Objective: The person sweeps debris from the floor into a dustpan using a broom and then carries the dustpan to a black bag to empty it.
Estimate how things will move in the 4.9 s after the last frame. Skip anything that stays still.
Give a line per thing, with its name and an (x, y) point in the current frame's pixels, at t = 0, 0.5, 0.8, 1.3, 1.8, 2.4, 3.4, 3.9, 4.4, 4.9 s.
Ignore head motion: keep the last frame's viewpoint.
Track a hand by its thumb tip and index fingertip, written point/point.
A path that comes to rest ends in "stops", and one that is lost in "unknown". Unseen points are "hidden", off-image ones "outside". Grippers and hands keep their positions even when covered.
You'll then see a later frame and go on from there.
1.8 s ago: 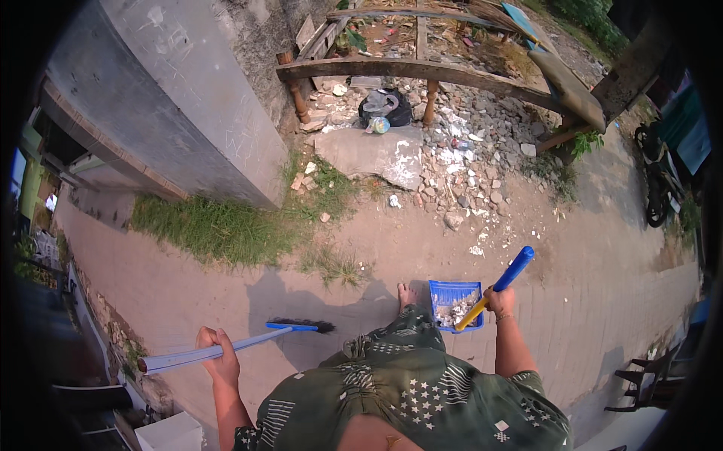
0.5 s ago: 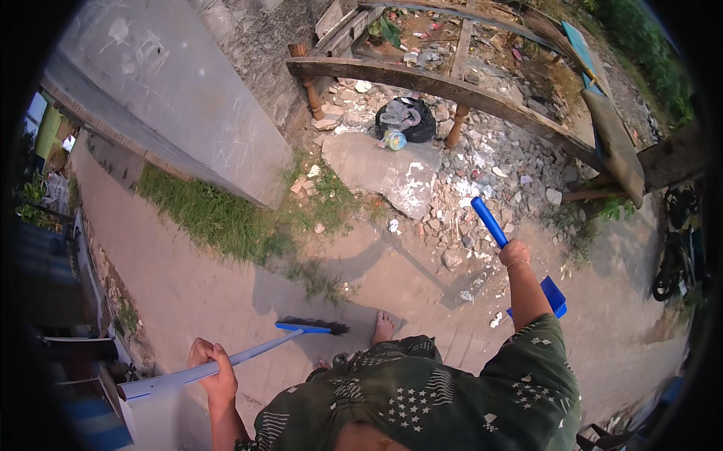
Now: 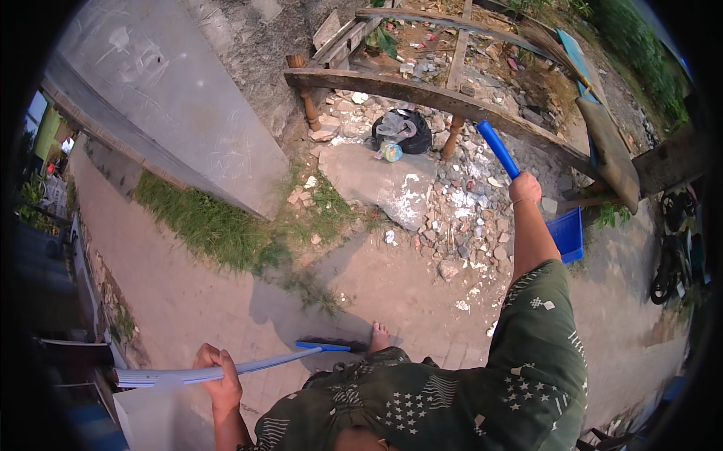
blue broom with black bristles and striped handle: (246, 366) (243, 373) (229, 380) (238, 372) (247, 354) (246, 358) outside outside outside hidden
blue dustpan with yellow and blue handle: (564, 237) (550, 221) (541, 242) (515, 174) (491, 321) (444, 309) (377, 331) (305, 376) (253, 418) outside
left hand: (223, 352)/(221, 367) (223, 360)/(222, 374) (220, 367)/(219, 382) (221, 359)/(219, 372) (229, 345)/(226, 358) (227, 349)/(226, 363) outside outside unknown
right hand: (520, 183)/(520, 182) (508, 184)/(508, 185) (497, 192)/(499, 191) (497, 146)/(507, 143) (509, 216)/(518, 217) (487, 236)/(496, 240) (373, 303)/(377, 295) (292, 361)/(287, 356) (228, 412)/(225, 406) (215, 446)/(211, 442)

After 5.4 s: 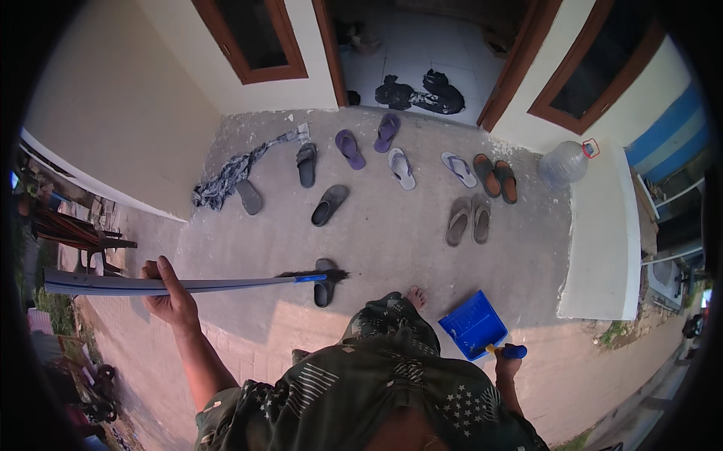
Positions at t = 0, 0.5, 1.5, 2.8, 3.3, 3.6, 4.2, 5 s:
blue broom with black bristles and striped handle: (201, 286) (221, 171) outside outside outside outside outside outside
blue dustpan with yellow and blue handle: (476, 327) (473, 240) (450, 53) (460, 13) (461, 6) outside outside (470, 4)
left hand: (159, 258)/(165, 280) (175, 147)/(181, 165) outside outside outside outside outside outside
right hand: (497, 351)/(505, 348) (513, 257)/(521, 246) (489, 61)/(492, 60) (494, 5)/(498, 8) (497, 2)/(501, 5) stops

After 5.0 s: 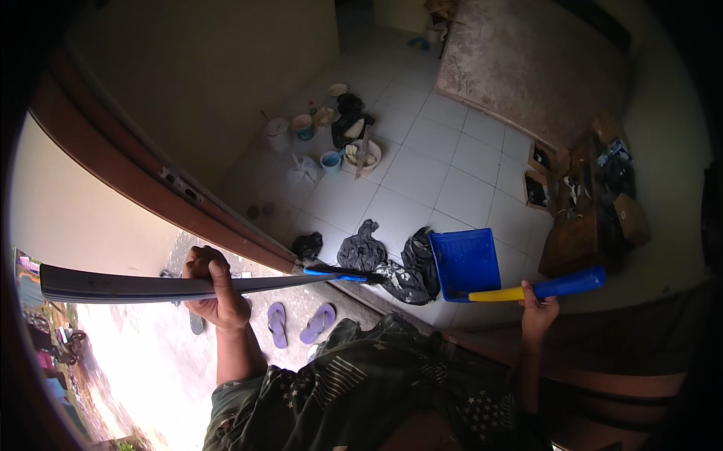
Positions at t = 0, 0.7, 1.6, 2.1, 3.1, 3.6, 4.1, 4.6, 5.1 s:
blue broom with black bristles and striped handle: (209, 289) (220, 287) (215, 301) (217, 300) (225, 290) (227, 284) (224, 289) (219, 292) (174, 303)
blue dustpan with yellow and blue handle: (467, 267) (463, 265) (460, 268) (461, 268) (464, 268) (466, 267) (463, 271) (457, 273) (446, 288)
left hand: (215, 259)/(219, 269) (223, 255)/(228, 264) (218, 271)/(225, 280) (219, 271)/(224, 282) (228, 259)/(234, 273) (232, 254)/(238, 270) (231, 258)/(235, 268) (228, 265)/(231, 275) (176, 282)/(182, 287)
right hand: (528, 283)/(531, 291) (527, 282)/(530, 290) (526, 283)/(529, 289) (526, 282)/(530, 288) (526, 283)/(530, 292) (526, 284)/(529, 292) (526, 284)/(528, 292) (519, 288)/(522, 294) (510, 290)/(515, 293)

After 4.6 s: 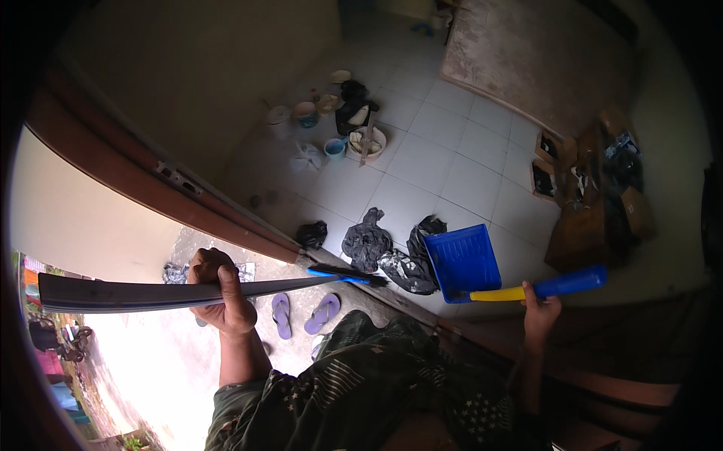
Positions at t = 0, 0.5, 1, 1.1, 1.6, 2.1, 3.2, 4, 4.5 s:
blue broom with black bristles and striped handle: (215, 293) (169, 305) (143, 299) (142, 298) (138, 306) (136, 302) (206, 256) (243, 218) (265, 177)
blue dustpan with yellow and blue handle: (464, 266) (453, 281) (427, 271) (421, 272) (409, 294) (424, 301) (442, 307) (470, 266) (474, 277)
left hand: (223, 264)/(226, 274) (171, 283)/(178, 287) (143, 278)/(150, 282) (142, 278)/(148, 281) (138, 286)/(144, 290) (127, 284)/(135, 288) (202, 229)/(201, 240) (221, 182)/(216, 196) (257, 158)/(252, 156)
right hand: (528, 283)/(531, 289) (519, 284)/(523, 287) (494, 286)/(502, 287) (489, 290)/(499, 289) (467, 308)/(479, 302) (479, 324)/(489, 322) (506, 319)/(514, 317) (520, 300)/(533, 295) (531, 300)/(541, 298)

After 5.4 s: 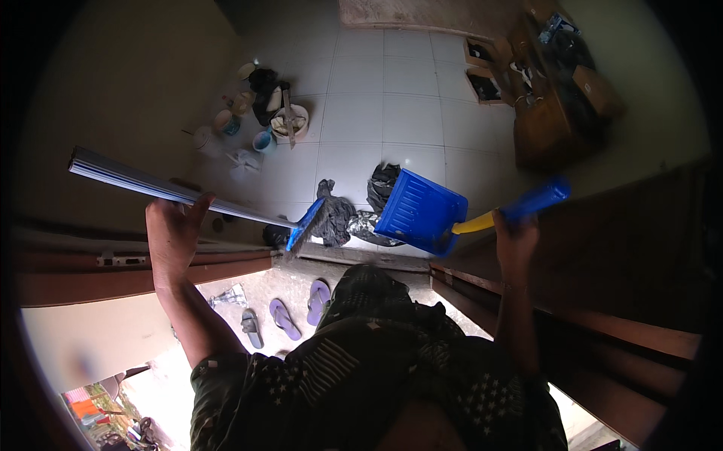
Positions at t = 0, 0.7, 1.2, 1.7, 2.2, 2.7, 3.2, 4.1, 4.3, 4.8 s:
blue broom with black bristles and striped handle: (215, 205) (265, 132) (284, 96) (281, 94) (266, 102) (242, 119) (254, 101) (281, 9) outside outside
blue dustpan with yellow and blue handle: (425, 214) (469, 169) (457, 140) (447, 127) (444, 118) (423, 101) (428, 96) (446, 74) (435, 66) (402, 35)
left hand: (209, 195)/(198, 189) (263, 125)/(256, 115) (278, 98)/(273, 92) (281, 98)/(275, 92) (268, 105)/(261, 100) (246, 124)/(240, 116) (256, 105)/(250, 97) (283, 12)/(278, 7) (279, 1)/outside outside
right hand: (500, 217)/(510, 209) (536, 199)/(541, 198) (525, 171)/(529, 170) (517, 131)/(526, 128) (507, 108)/(516, 108) (493, 84)/(500, 86) (499, 78)/(506, 79) (495, 56)/(504, 57) (487, 47)/(495, 48) (431, 22)/(436, 19)

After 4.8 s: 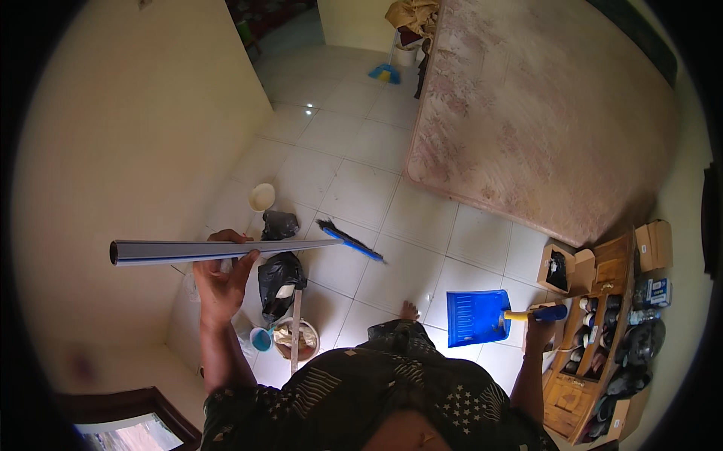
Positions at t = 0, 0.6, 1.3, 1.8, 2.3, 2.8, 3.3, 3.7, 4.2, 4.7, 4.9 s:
blue broom with black bristles and striped handle: (249, 248) (237, 128) (251, 66) (256, 40) (273, 19) (281, 9) outside outside outside outside outside
blue dustpan with yellow and blue handle: (481, 317) (348, 65) (307, 6) outside outside outside outside outside stops
left hand: (252, 256)/(240, 245) (237, 133)/(229, 123) (247, 70)/(245, 63) (254, 42)/(252, 37) (269, 20)/(268, 16) (276, 9)/(274, 7) (295, 0)/outside outside outside outside outside
right hand: (531, 316)/(541, 311) (441, 165)/(445, 154) (371, 76)/(375, 70) (359, 49)/(360, 43) (357, 29)/(359, 24) (360, 17)/(362, 13) (377, 19)/(378, 17) (388, 27)/(390, 25) (395, 30)/(401, 28) (350, 8)/(353, 7) (368, 7)/(370, 10)

